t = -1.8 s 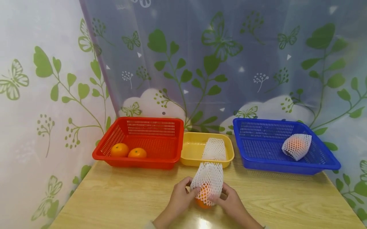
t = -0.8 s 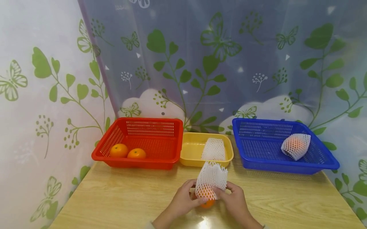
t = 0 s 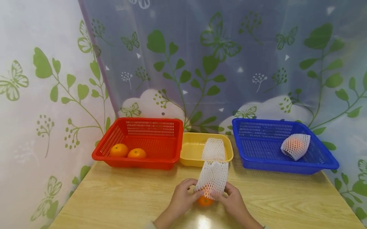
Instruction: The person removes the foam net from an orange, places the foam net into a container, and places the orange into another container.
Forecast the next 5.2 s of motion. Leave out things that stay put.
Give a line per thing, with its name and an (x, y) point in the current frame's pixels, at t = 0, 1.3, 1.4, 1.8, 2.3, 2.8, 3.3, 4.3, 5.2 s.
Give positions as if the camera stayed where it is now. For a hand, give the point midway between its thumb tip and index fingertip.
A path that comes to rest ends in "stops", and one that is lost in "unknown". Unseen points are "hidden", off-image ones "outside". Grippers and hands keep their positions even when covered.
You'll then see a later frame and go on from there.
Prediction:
orange: (206, 196) (204, 193) (204, 193) (204, 193) (204, 193) (205, 193) (205, 193) (206, 196) (193, 208)
white foam net: (212, 179) (216, 162) (215, 158) (209, 144) (202, 143) (202, 145) (203, 147) (200, 147) (199, 141)
left hand: (202, 184) (206, 185) (206, 185) (207, 185) (206, 185) (206, 186) (206, 186) (208, 189) (194, 197)
right hand: (210, 183) (212, 168) (212, 164) (209, 150) (208, 142) (207, 144) (208, 144) (205, 138) (180, 147)

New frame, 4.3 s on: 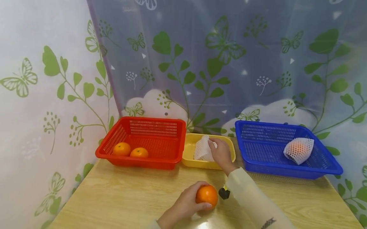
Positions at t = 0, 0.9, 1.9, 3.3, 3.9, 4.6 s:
orange: (207, 197) (194, 209) (150, 152) (134, 127) (135, 136) (135, 140)
left hand: (209, 191) (196, 198) (153, 146) (141, 124) (141, 133) (144, 134)
right hand: (207, 139) (182, 148) stops

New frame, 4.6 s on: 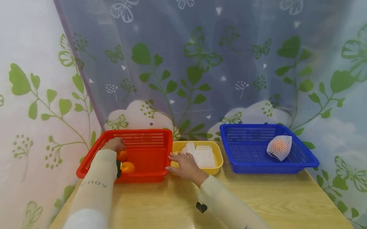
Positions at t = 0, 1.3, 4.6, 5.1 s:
left hand: (129, 147) (167, 129) (236, 166) (236, 166)
right hand: (169, 160) (207, 134) unknown

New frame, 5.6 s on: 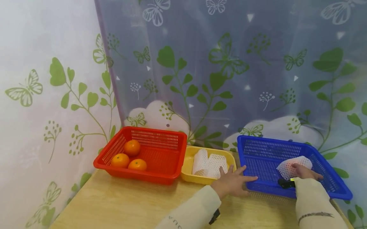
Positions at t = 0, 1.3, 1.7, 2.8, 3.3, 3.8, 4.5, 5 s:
orange wrapped in white foam net: (293, 168) (273, 154) (266, 155) (250, 167) (232, 177) (218, 197) (212, 211) (211, 212)
left hand: (251, 183) (250, 182) (250, 177) (231, 157) (223, 172) (211, 187) (208, 200) (208, 202)
right hand: (300, 166) (272, 151) (269, 151) (251, 163) (234, 173) (220, 191) (212, 203) (213, 200)

